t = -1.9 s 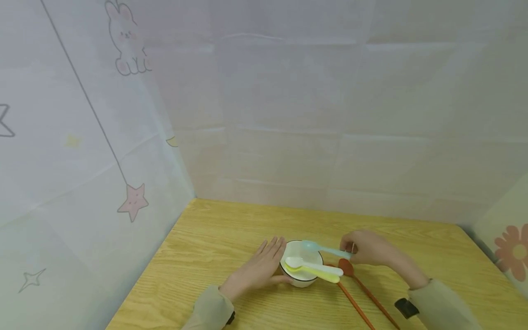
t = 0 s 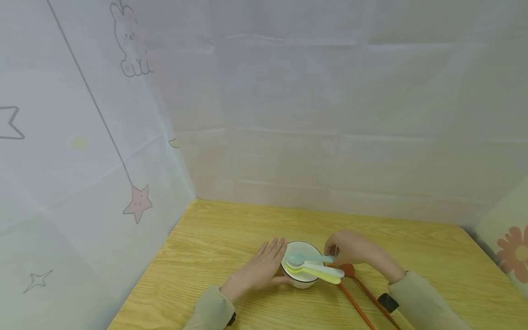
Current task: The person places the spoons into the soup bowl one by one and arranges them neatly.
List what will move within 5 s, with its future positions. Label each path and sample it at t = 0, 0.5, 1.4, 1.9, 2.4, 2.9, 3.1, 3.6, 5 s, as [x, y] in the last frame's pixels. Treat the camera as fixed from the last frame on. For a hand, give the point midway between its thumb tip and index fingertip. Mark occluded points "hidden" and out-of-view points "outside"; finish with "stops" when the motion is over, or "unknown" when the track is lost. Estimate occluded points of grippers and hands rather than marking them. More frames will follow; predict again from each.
right hand: [336, 265] [332, 265] [331, 263] [335, 262] [349, 262] [359, 265] [363, 269] [373, 278] [379, 299]

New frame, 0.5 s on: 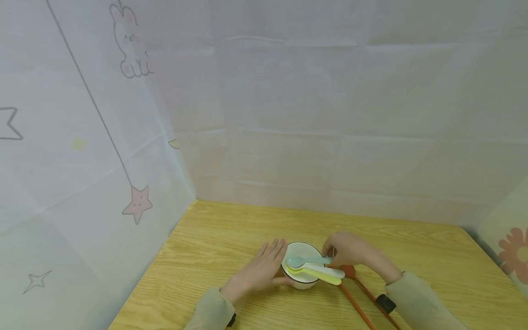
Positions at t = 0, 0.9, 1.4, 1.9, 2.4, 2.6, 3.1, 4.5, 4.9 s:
right hand: [333, 266] [331, 264] [336, 263] [349, 263] [360, 266] [364, 270] [373, 280] [380, 300] [380, 301]

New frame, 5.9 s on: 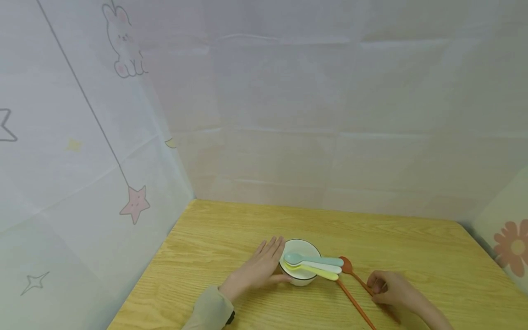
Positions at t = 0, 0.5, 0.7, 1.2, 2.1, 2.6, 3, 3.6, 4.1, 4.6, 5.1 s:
long reddish-brown wooden spoon: [369, 289] [371, 287] [371, 286] [371, 273] [361, 256] [356, 252] [350, 250] [345, 248] [341, 249] [337, 249] [332, 251]
right hand: [377, 296] [378, 294] [379, 293] [380, 280] [370, 264] [364, 259] [360, 256] [353, 255] [349, 255] [345, 255] [341, 256]

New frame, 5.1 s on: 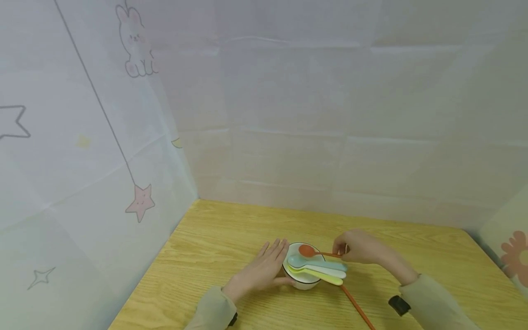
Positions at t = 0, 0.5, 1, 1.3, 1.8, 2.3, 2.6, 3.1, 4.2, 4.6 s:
long reddish-brown wooden spoon: [336, 255] [330, 256] [326, 257] [324, 258] [322, 258] stops
right hand: [345, 260] [339, 261] [335, 263] [332, 262] [330, 262] [330, 262] [330, 261] [338, 259] [359, 262] [366, 268]

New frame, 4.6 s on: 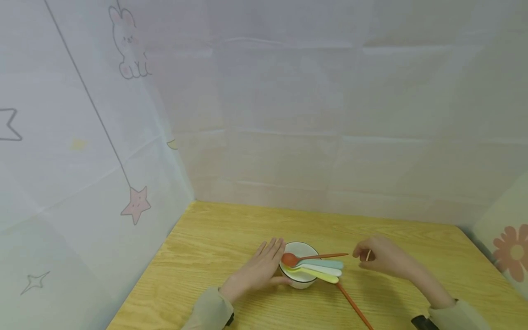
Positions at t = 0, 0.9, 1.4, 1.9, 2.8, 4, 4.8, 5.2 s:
long orange wooden spoon: [351, 301] [351, 301] [351, 301] [351, 301] [350, 301] [352, 302] [358, 292] [368, 276]
right hand: [362, 266] [370, 294] [371, 307] [366, 316] [365, 320] [369, 314] [376, 303] [385, 288]

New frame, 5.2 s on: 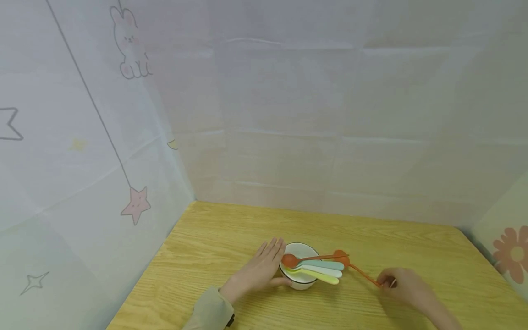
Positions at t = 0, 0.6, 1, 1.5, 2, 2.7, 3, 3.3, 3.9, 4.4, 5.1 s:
long orange wooden spoon: [368, 277] [370, 263] [367, 254] [359, 248] [348, 245] [336, 248] [332, 249] [327, 251] [320, 251] stops
right hand: [386, 289] [388, 274] [384, 264] [377, 257] [366, 254] [353, 252] [348, 253] [343, 253] [335, 254] stops

